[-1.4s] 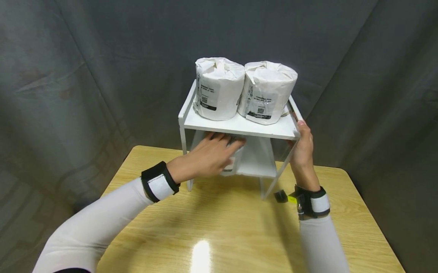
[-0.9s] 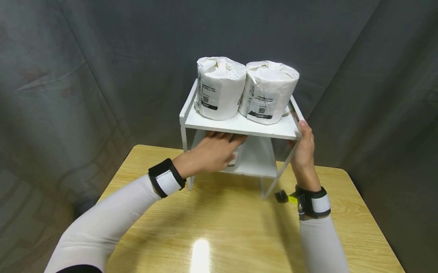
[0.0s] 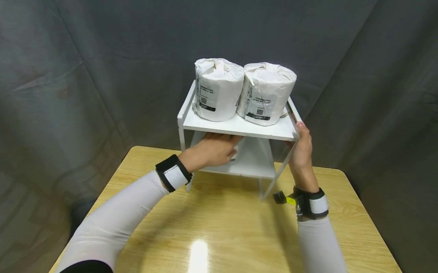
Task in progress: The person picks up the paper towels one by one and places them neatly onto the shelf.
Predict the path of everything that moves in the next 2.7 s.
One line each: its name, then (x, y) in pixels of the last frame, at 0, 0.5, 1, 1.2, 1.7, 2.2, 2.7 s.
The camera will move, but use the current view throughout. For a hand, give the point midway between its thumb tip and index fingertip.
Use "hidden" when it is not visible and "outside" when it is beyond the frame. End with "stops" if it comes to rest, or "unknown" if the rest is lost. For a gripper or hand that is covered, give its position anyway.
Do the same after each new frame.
left hand: (245, 141) (243, 142) (243, 145) (242, 146) (240, 157) (234, 166) (226, 172)

